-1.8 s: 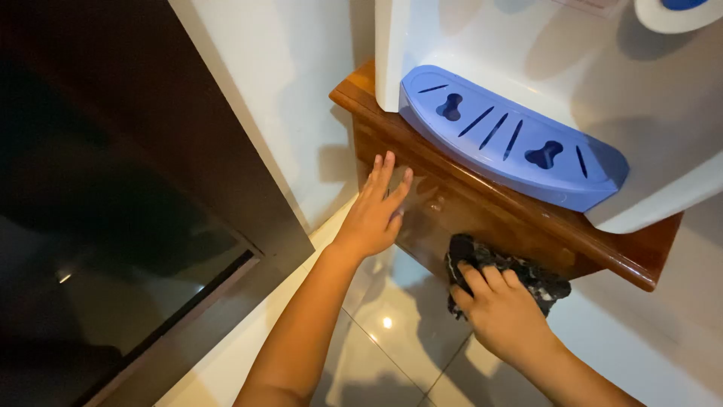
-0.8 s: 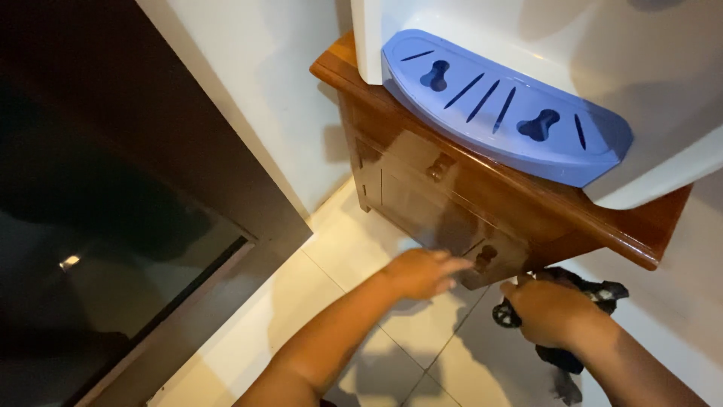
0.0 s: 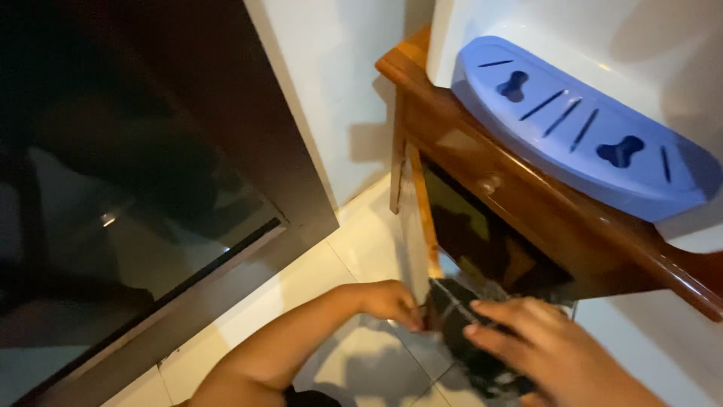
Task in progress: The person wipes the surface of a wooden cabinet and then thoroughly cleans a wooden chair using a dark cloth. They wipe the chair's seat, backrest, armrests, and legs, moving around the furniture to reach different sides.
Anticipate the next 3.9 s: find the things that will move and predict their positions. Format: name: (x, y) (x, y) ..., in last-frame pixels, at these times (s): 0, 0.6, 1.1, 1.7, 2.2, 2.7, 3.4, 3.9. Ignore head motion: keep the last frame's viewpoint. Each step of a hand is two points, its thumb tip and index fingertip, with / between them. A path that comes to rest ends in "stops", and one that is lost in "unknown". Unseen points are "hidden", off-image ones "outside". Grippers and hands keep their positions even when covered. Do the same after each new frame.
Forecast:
dark checked cloth: (480, 339) (384, 244) (408, 263) (405, 248) (364, 273) (419, 242) (430, 243) (431, 243)
wooden cabinet door: (420, 232) (390, 222) (406, 206) (387, 199) (391, 233) (393, 243) (397, 238) (399, 228)
left hand: (411, 329)/(417, 327) (325, 265)/(346, 257) (340, 289)/(355, 280) (325, 289)/(340, 288) (311, 274)/(342, 252) (323, 296)/(367, 268) (338, 306)/(357, 294) (346, 316)/(357, 308)
right hand: (512, 400)/(472, 327) (390, 276)/(370, 254) (403, 268)/(429, 240) (396, 262)/(420, 232) (358, 308)/(339, 290) (403, 281)/(404, 272) (408, 268)/(435, 236) (431, 254)/(455, 219)

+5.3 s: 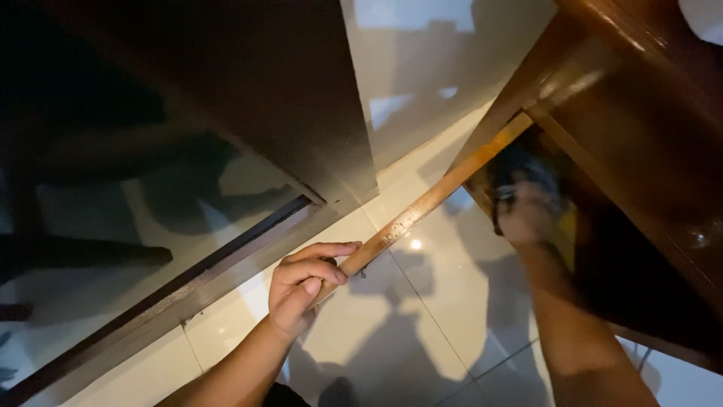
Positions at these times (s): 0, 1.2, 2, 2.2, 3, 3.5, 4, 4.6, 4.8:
dark checked cloth: (522, 187) (467, 269) (475, 245) (490, 262) (411, 303) (361, 299) (266, 357) outside outside
wooden cabinet door: (427, 203) (481, 244) (495, 209) (489, 197) (489, 197) hidden hidden hidden hidden
left hand: (316, 282)/(342, 281) (349, 263)/(354, 281) (359, 270)/(367, 283) (364, 274)/(367, 285) (379, 311)/(368, 295) outside outside outside outside
right hand: (498, 208)/(515, 178) (446, 305)/(424, 249) (470, 258)/(450, 246) (486, 274)/(457, 250) (438, 295)/(432, 272) (377, 296)/(373, 283) (272, 352)/(262, 327) outside outside

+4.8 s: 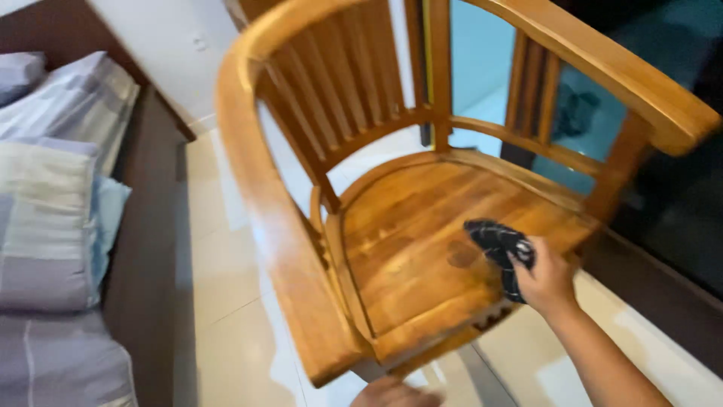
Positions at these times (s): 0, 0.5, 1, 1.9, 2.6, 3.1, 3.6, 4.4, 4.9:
dark checked cloth: (503, 251) (314, 200) (300, 263) (244, 50) outside (566, 54) (601, 111) (366, 49) (146, 19)
wooden armchair: (435, 220) (435, 220) (435, 220) (435, 220) (435, 220) (424, 175) (419, 171) (439, 140) (439, 140)
left hand: (415, 405)/(428, 397) (289, 299)/(296, 263) (232, 153)/(271, 167) (212, 160)/(218, 185) (289, 139)/(222, 119) (283, 125)/(233, 120) (264, 90)/(238, 88) (280, 66)/(255, 73) (122, 24)/(151, 30)
right hand: (505, 256)/(517, 238) (332, 268)/(297, 233) (305, 318)/(285, 309) (215, 106)/(198, 71) outside (571, 17)/(582, 49) (624, 69)/(625, 103) (403, 3)/(410, 4) (172, 15)/outside

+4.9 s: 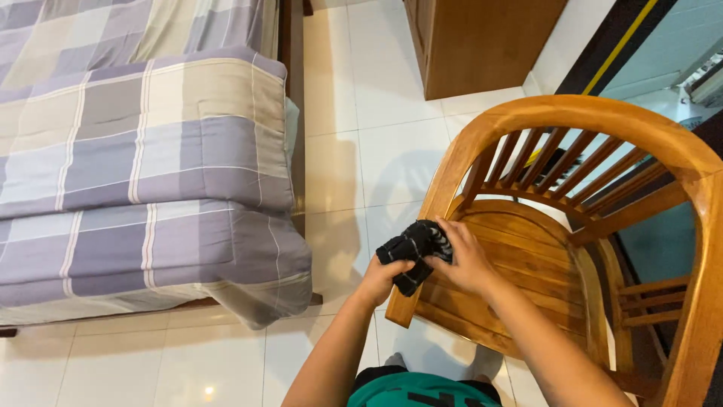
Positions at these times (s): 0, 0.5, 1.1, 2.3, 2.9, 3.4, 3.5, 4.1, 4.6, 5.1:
dark checked cloth: (415, 251) (384, 264) (396, 247) (403, 290) (420, 205) (480, 134) (532, 120) (625, 123) (683, 171) (673, 306)
left hand: (409, 264)/(413, 250) (352, 259)/(358, 233) (329, 246)/(348, 222) (317, 278)/(338, 266) (368, 234)/(370, 230) (446, 214)/(418, 189) (446, 214)/(419, 188) (437, 217)/(411, 193) (430, 217)/(403, 194) (436, 211)/(409, 188)
right hand: (429, 258)/(438, 217) (452, 232)/(453, 227) (474, 230)/(425, 233) (400, 309)/(401, 300) (421, 236)/(415, 219) (457, 152)/(463, 122) (508, 137)/(517, 112) (584, 131)/(610, 103) (634, 178)/(659, 147) (642, 302)/(684, 297)

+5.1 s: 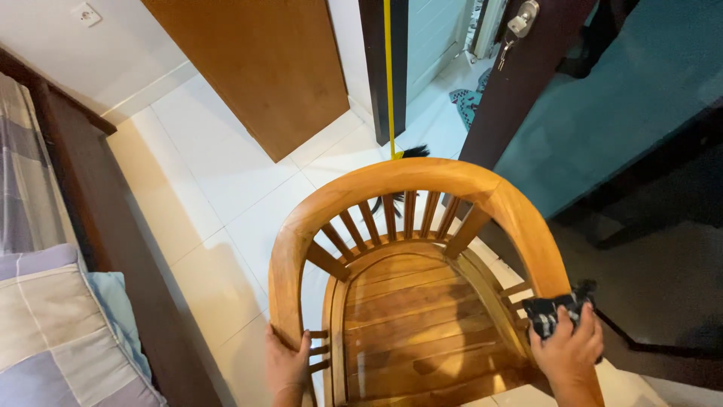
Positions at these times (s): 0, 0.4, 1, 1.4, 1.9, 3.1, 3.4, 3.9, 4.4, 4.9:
dark checked cloth: (558, 313) (542, 268) (550, 323) (569, 378) (573, 377) (333, 211) (360, 190) (306, 239) (351, 199) (447, 179)
left hand: (307, 333)/(267, 323) (305, 337)/(264, 325) (304, 336)/(263, 323) (302, 332)/(260, 323) (303, 337)/(260, 330) (316, 349)/(273, 337) stops
right hand: (533, 319)/(561, 300) (514, 278)/(543, 250) (526, 322)/(557, 301) (536, 385)/(575, 356) (543, 387)/(577, 361) (307, 249)/(311, 213) (336, 217)/(353, 198) (300, 269)/(294, 246) (312, 218)/(339, 197) (415, 168)/(445, 160)

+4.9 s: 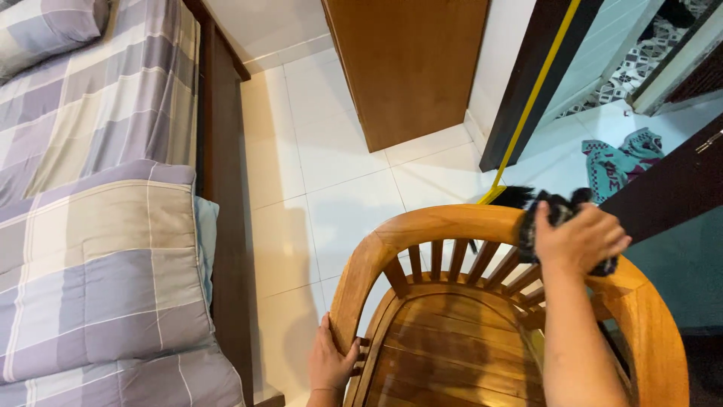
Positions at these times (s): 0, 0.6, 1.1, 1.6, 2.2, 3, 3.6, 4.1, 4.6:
dark checked cloth: (563, 232) (460, 214) (371, 261) (323, 404) outside (362, 285) (634, 347) outside outside
left hand: (357, 340)/(323, 311) (356, 341)/(322, 313) (357, 344)/(323, 315) outside/(256, 401) outside (327, 382)/(316, 362) (373, 316)/(363, 290) (367, 308)/(357, 282) (360, 351)/(356, 324)
right hand: (530, 207)/(569, 210) (429, 212)/(453, 196) (355, 283)/(350, 252) outside outside (351, 312)/(339, 291) (591, 342)/(609, 307) outside outside

